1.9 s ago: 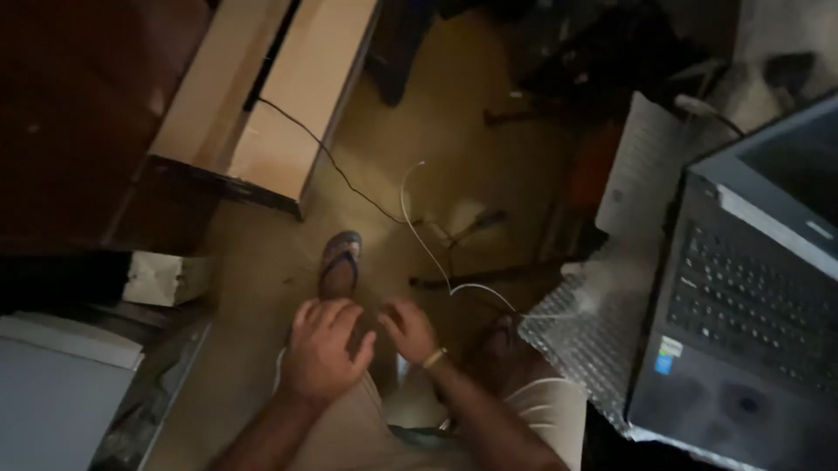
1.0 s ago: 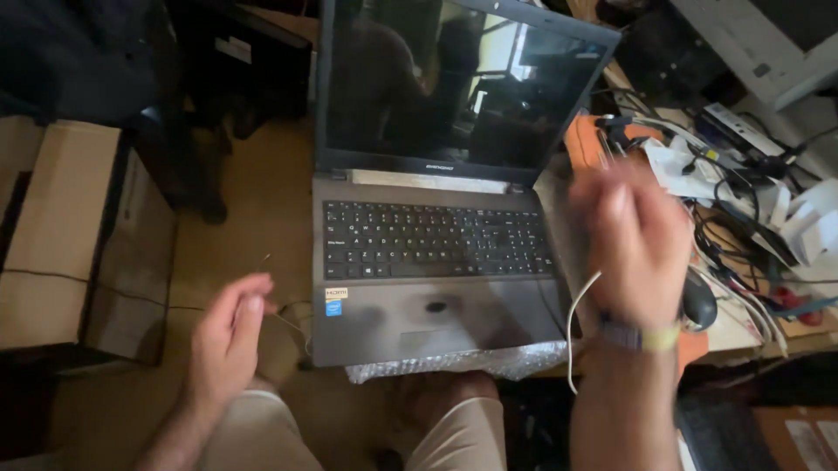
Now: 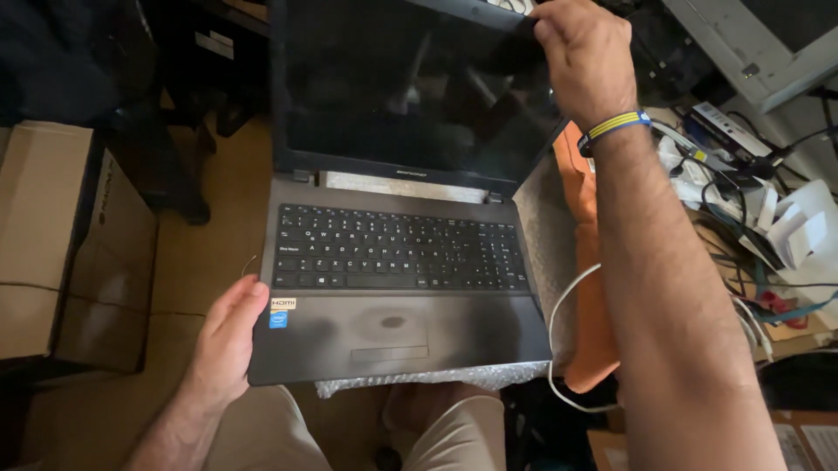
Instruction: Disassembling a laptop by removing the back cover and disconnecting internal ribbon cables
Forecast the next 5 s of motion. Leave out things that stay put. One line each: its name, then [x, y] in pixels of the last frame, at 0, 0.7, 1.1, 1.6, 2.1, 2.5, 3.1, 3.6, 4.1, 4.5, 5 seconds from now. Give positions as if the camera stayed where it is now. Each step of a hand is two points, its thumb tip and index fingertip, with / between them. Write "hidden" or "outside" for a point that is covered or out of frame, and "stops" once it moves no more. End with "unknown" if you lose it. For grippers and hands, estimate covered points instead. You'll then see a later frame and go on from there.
dark gray Bangho laptop: [399, 246] [397, 278] [401, 265] [397, 275] [392, 277] [407, 260] [427, 118] [404, 235] [414, 269] [404, 269] [402, 267]
black laptop back cover: hidden hidden hidden hidden hidden hidden [430, 114] [403, 236] [410, 268] [395, 269] [381, 270]
left hand: [260, 290]/[259, 278] [257, 281]/[267, 274] [253, 282]/[275, 277] [248, 279]/[269, 281] [268, 309]/[247, 247] [276, 268]/[277, 227] [298, 66]/[274, 86] [280, 158]/[273, 212] [301, 197]/[298, 240] [239, 245]/[267, 261] [279, 389]/[249, 299]
right hand: [542, 24]/[534, 16] [555, 246]/[551, 226] [502, 354]/[503, 330] [475, 373]/[476, 354] [516, 366]/[512, 332] [561, 322]/[577, 292] [581, 106]/[581, 102] [511, 186]/[533, 198] [505, 220]/[537, 236] [435, 284]/[446, 245] [360, 350]/[333, 285]

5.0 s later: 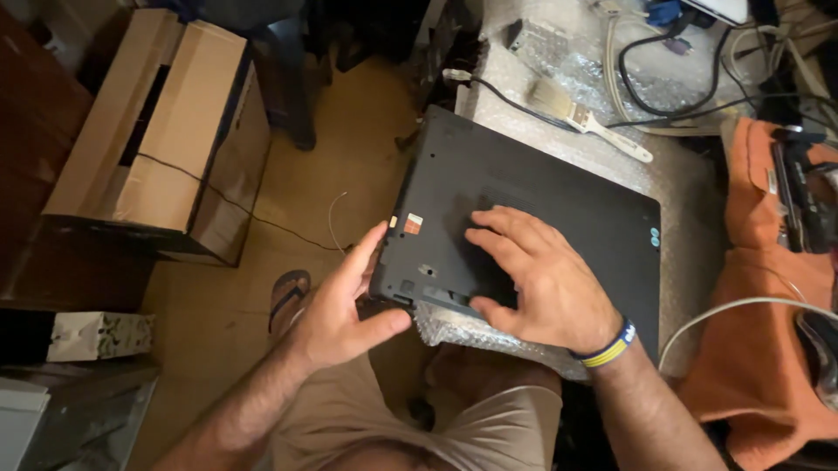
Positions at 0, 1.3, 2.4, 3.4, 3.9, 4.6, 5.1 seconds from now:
dark gray Bangho laptop: [524, 235] [522, 231] [522, 238] [527, 244] [511, 259] [497, 236] [497, 230]
black laptop back cover: [524, 232] [522, 227] [524, 234] [528, 240] [510, 252] [499, 231] [499, 225]
left hand: [405, 318]/[384, 226] [429, 314]/[383, 220] [418, 302]/[387, 226] [424, 308]/[385, 229] [395, 311]/[381, 235] [393, 310]/[386, 271] [396, 302]/[375, 307]
right hand: [476, 304]/[470, 233] [462, 219]/[468, 174] [442, 282]/[449, 300] [431, 293]/[430, 296] [433, 307]/[422, 281] [355, 305]/[366, 278] [342, 303]/[373, 281]

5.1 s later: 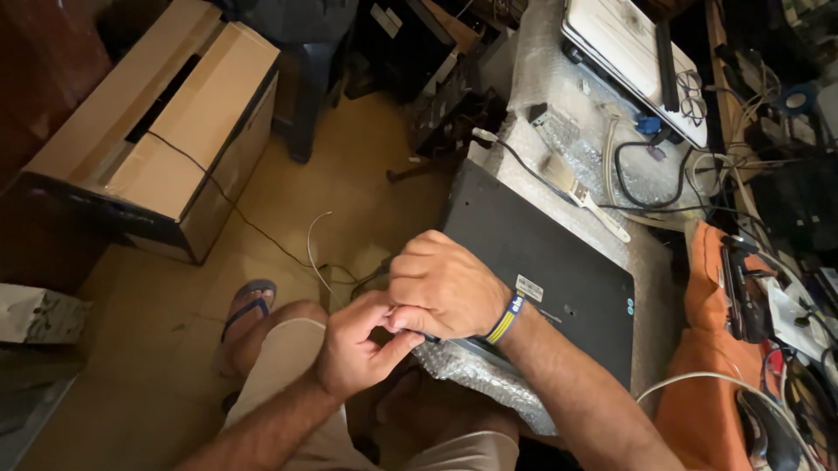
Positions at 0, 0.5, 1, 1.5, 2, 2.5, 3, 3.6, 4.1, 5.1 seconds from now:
dark gray Bangho laptop: [530, 277] [528, 278] [534, 276] [545, 286] [558, 299] [562, 304] [557, 298] [520, 277] stops
black laptop back cover: [533, 273] [530, 273] [537, 271] [547, 282] [558, 295] [561, 298] [559, 293] [518, 273] [508, 270] [518, 273]
left hand: [418, 328]/[397, 331] [420, 324]/[415, 323] [423, 321]/[409, 307] [429, 317]/[421, 302] [419, 311]/[412, 302] [429, 327]/[412, 308] [446, 322]/[431, 279] [442, 315]/[424, 271] [444, 316]/[427, 269] [459, 323]/[430, 267]
right hand: [392, 320]/[408, 305] [373, 313]/[407, 299] [381, 317]/[421, 302] [500, 359]/[518, 315] [502, 334]/[498, 326] [507, 343]/[503, 341] [486, 362]/[484, 347] [482, 189]/[481, 156] [448, 200]/[451, 212] [426, 227]/[446, 226]

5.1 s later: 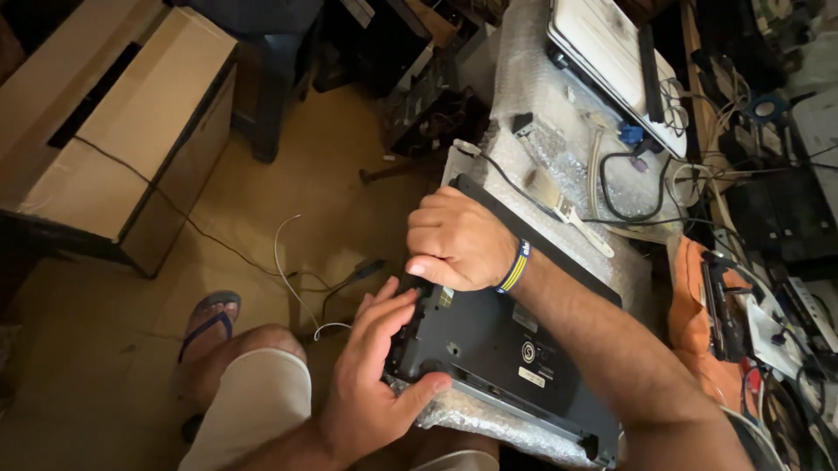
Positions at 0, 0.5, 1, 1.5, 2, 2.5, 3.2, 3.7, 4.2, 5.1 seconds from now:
dark gray Bangho laptop: [511, 321] [512, 320] [516, 320] [523, 319] [523, 329] [524, 328] [507, 348] stops
black laptop back cover: [513, 317] [518, 316] [529, 322] [547, 331] [562, 349] [586, 359] [564, 350] [574, 356] [577, 356] [665, 360]
left hand: [447, 373]/[413, 308] [452, 378]/[417, 310] [466, 400]/[427, 302] [452, 422]/[423, 330] [456, 424]/[432, 339] [510, 393]/[510, 385] [495, 389]/[515, 395] [524, 411]/[531, 403] [524, 418]/[543, 415] [604, 376]/[645, 369]
right hand: [409, 265]/[430, 257] [410, 249]/[436, 253] [422, 253]/[449, 258] [508, 420]/[522, 357] [499, 416]/[509, 393] [529, 425]/[526, 422] [530, 465]/[552, 448] outside/[545, 439] [539, 469]/[562, 440] outside/[618, 436]

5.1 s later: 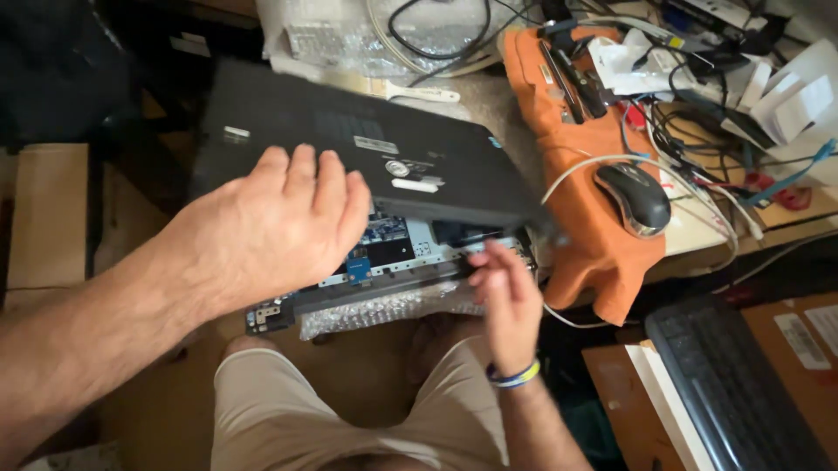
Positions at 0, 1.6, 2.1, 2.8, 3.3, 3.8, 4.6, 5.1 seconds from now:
black laptop back cover: [371, 154] [381, 61] [396, 153] [352, 16] outside outside outside outside
left hand: [328, 202]/[348, 174] outside [186, 158]/[210, 161] [158, 8]/[184, 22] outside unknown
right hand: [493, 274]/[485, 245] [528, 146]/[518, 144] unknown

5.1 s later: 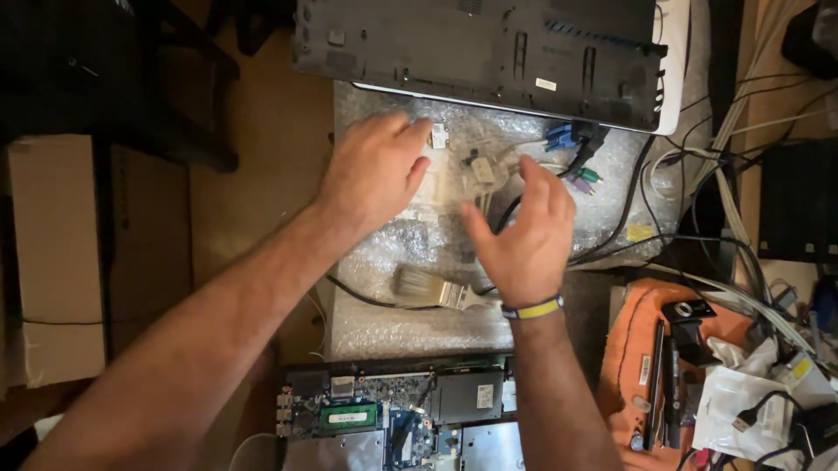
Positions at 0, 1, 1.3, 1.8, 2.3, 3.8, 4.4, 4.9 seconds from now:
small white-labeled wireless card: [439, 136] [436, 141] [425, 162] [433, 271] [403, 348] [343, 398] [339, 460] outside
small clear plastic container: [483, 171] [495, 185] [493, 237] [525, 338] [480, 332] [472, 334] stops
left hand: [424, 162]/[428, 130] [434, 157]/[429, 137] [424, 178]/[425, 153] [425, 286]/[430, 265] [400, 355]/[405, 337] [337, 405]/[336, 390] outside/[332, 448] outside
right hand: [466, 207]/[523, 160] [474, 207]/[523, 180] [472, 255]/[520, 229] [509, 358]/[551, 332] [480, 359]/[490, 315] unknown

